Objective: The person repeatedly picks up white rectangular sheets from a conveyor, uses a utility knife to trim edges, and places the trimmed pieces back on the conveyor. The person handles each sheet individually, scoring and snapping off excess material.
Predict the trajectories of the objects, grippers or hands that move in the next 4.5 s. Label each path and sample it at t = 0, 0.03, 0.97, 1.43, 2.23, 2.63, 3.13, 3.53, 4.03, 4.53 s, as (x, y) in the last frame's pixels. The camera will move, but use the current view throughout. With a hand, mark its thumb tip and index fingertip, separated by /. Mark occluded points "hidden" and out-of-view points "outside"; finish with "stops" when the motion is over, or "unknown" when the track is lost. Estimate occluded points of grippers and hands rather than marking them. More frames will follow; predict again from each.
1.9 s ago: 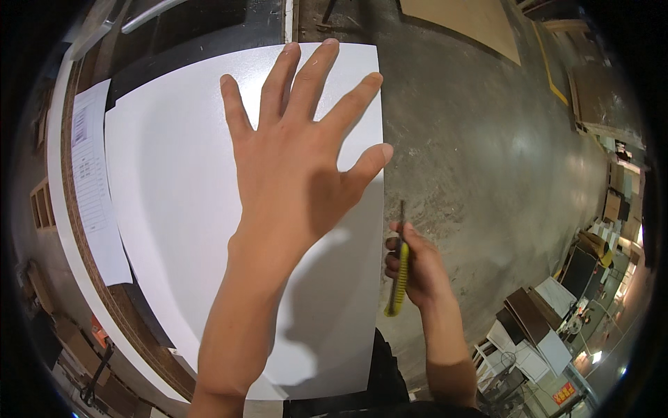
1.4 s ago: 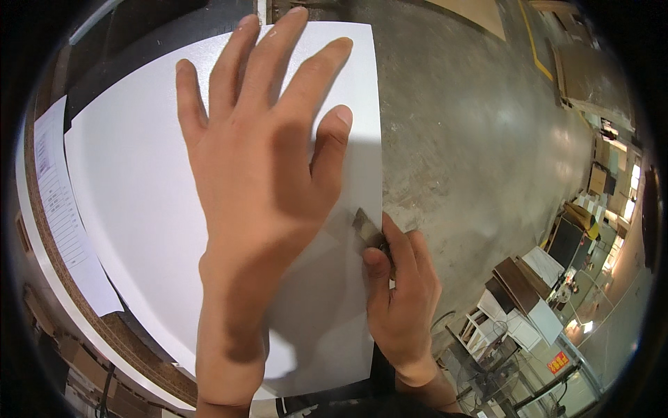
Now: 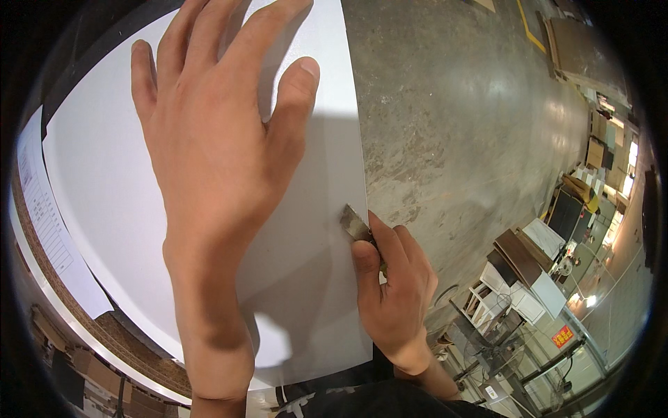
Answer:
yellow utility knife: (371, 246) (370, 245) (370, 213) (369, 154) (370, 119) outside outside (378, 105) (384, 319) (443, 271)
white rectangular panel: (256, 199) (255, 198) (251, 188) (251, 185) (241, 184) (250, 196) (256, 207) (262, 213) (244, 240) (249, 232)
left hand: (293, 78)/(290, 5) (292, 78)/(289, 6) (294, 73)/(285, 2) (295, 67)/outside (294, 63)/outside (317, 96)/outside (299, 50)/outside (274, 42)/outside (245, 14)/outside (310, 48)/outside
right hand: (354, 244)/(366, 213) (354, 242)/(366, 211) (355, 211)/(362, 183) (352, 150)/(361, 130) (353, 108)/(361, 97) outside outside (356, 100)/(338, 91) (369, 343)/(363, 345) (429, 265)/(429, 258)

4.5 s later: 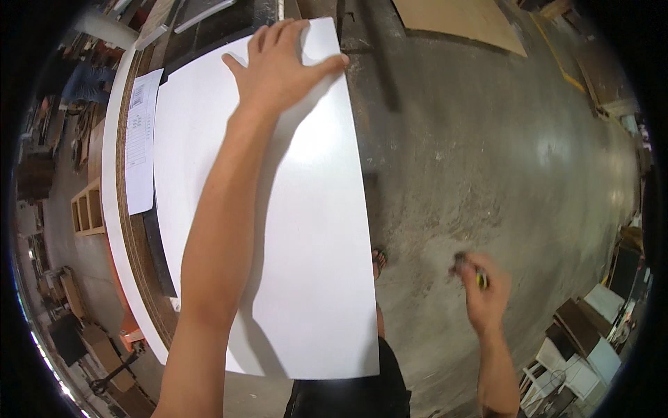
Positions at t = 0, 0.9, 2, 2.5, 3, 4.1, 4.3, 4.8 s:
yellow utility knife: (473, 272) (381, 33) (387, 69) (383, 39) (419, 147) (389, 27) (347, 24) (356, 36)
white rectangular panel: (284, 199) (283, 159) (281, 161) (288, 166) (276, 186) (283, 146) (291, 128) (286, 139)
left hand: (332, 64)/(294, 22) (305, 51)/(297, 29) (296, 51)/(288, 30) (296, 49)/(293, 28) (294, 50)/(304, 32) (288, 46)/(290, 32) (320, 68)/(319, 43) (301, 45)/(291, 19)
right hand: (456, 265)/(455, 256) (357, 40)/(337, 34) (363, 76)/(339, 70) (351, 49)/(335, 43) (364, 182)/(352, 178) (334, 19)/(322, 14) (338, 20)/(332, 14) (339, 31)/(332, 24)

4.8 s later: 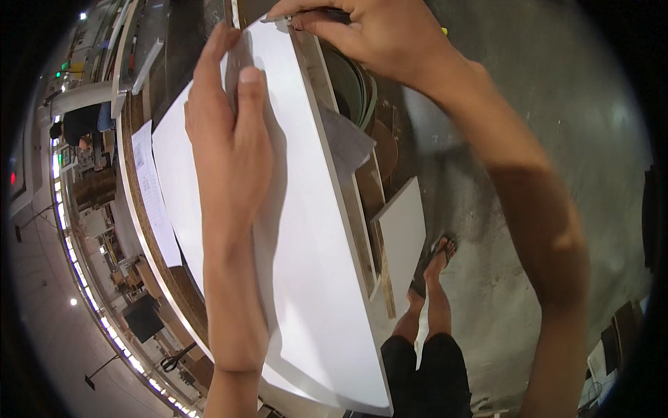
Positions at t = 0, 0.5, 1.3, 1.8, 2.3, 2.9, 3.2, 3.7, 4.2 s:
yellow utility knife: (339, 17) (440, 319) (436, 394) (420, 384) (509, 380) hidden hidden hidden hidden
white rectangular panel: (273, 214) (286, 247) (315, 297) (306, 284) (359, 293) (517, 195) (534, 87) outside outside
left hand: (253, 69)/(231, 31) (242, 65)/(273, 28) (330, 183)/(308, 109) (313, 322)/(270, 301) (351, 370)/(340, 353) (427, 289)/(442, 261) (318, 209)/(342, 171) (283, 53)/(305, 40) outside
right hand: (305, 21)/(290, 13) (380, 367)/(375, 363) (399, 411)/(394, 407) (404, 356)/(408, 348) (516, 343)/(512, 346) unknown

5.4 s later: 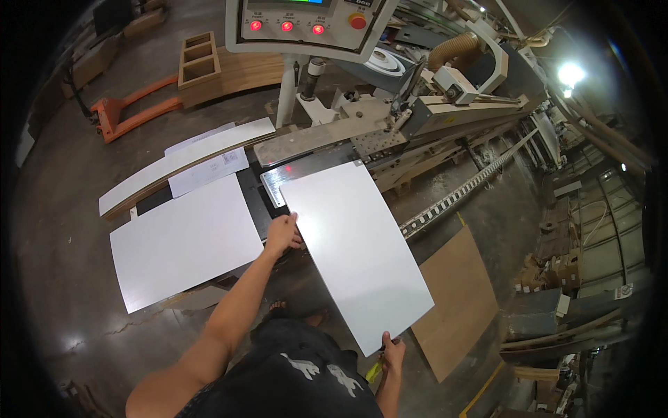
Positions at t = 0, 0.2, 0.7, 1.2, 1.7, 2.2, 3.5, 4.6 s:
yellow utility knife: (377, 367) (376, 356) (392, 348) (421, 313) (436, 286) (445, 279) (303, 228) (286, 217)
white rectangular panel: (355, 251) (350, 236) (360, 195) (430, 175) (457, 195) (453, 190) (457, 160) (457, 160)
white rectangular panel: (185, 240) (185, 240) (185, 240) (185, 240) (185, 240) (185, 240) (173, 225) (176, 231)
left hand: (296, 216)/(297, 226) (308, 222)/(305, 226) (314, 218)/(302, 210) (346, 196)/(336, 190) (375, 172)/(369, 170) (267, 270)/(259, 264) (97, 273)/(87, 275) (69, 259)/(75, 255)
right hand: (386, 330)/(387, 335) (384, 317)/(385, 323) (395, 308)/(398, 316) (421, 281)/(423, 290) (435, 256)/(434, 261) (451, 251)/(451, 251) (273, 189)/(280, 180) (268, 169)/(266, 184)

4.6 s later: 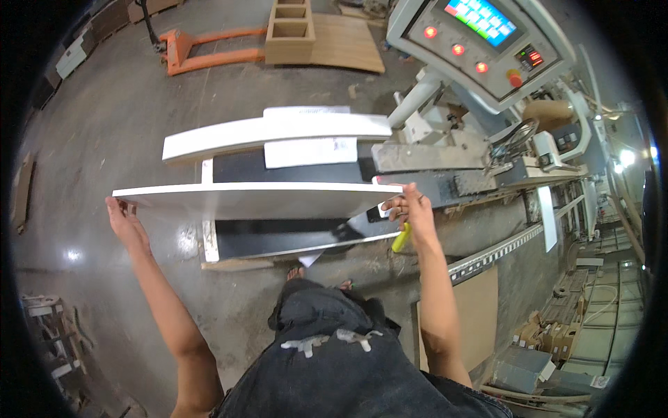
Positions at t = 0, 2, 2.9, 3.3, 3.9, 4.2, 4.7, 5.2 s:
yellow utility knife: (403, 234) hidden (285, 339) (215, 316) (166, 324) (203, 315) (284, 296) (277, 290)
white rectangular panel: (261, 201) (249, 208) (273, 225) (264, 247) (272, 240) (285, 236) (303, 240) (306, 244)
left hand: (113, 198)/(121, 193) (128, 192)/(123, 191) (392, 233)/(404, 198) (347, 278)/(361, 264) (346, 272)/(365, 270) (340, 268)/(363, 267) (351, 271)/(363, 267) (352, 273)/(363, 269)
right hand: (403, 183)/(389, 193) (400, 192)/(412, 189) (258, 315)/(259, 315) (215, 303)/(212, 307) (188, 319)/(182, 319) (215, 317)/(208, 314) (282, 291)/(294, 297) (275, 283)/(291, 288)

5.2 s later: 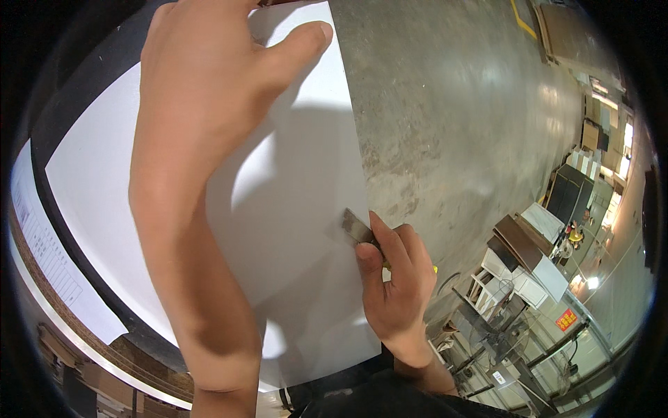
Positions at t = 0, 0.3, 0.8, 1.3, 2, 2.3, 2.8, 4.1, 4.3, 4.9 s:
yellow utility knife: (376, 249) (377, 249) (374, 242) (371, 235) (371, 226) (370, 208) (371, 203) (363, 158) (364, 146) (360, 102)
white rectangular panel: (240, 209) (241, 206) (242, 205) (243, 201) (243, 189) (242, 182) (244, 179) (229, 180) (229, 177) (225, 165)
left hand: (344, 37)/outside (348, 34)/outside (342, 34)/outside (330, 39)/outside (346, 46)/outside (361, 45)/outside (352, 43)/(317, 2) (267, 18)/(260, 7) (275, 20)/(266, 3) (282, 16)/outside
right hand: (355, 248)/(368, 210) (354, 243)/(366, 208) (353, 234)/(367, 206) (351, 226)/(361, 196) (347, 218)/(357, 186) (345, 200)/(359, 172) (346, 190)/(361, 166) (342, 146)/(353, 127) (341, 134)/(355, 116) (336, 85)/(352, 78)

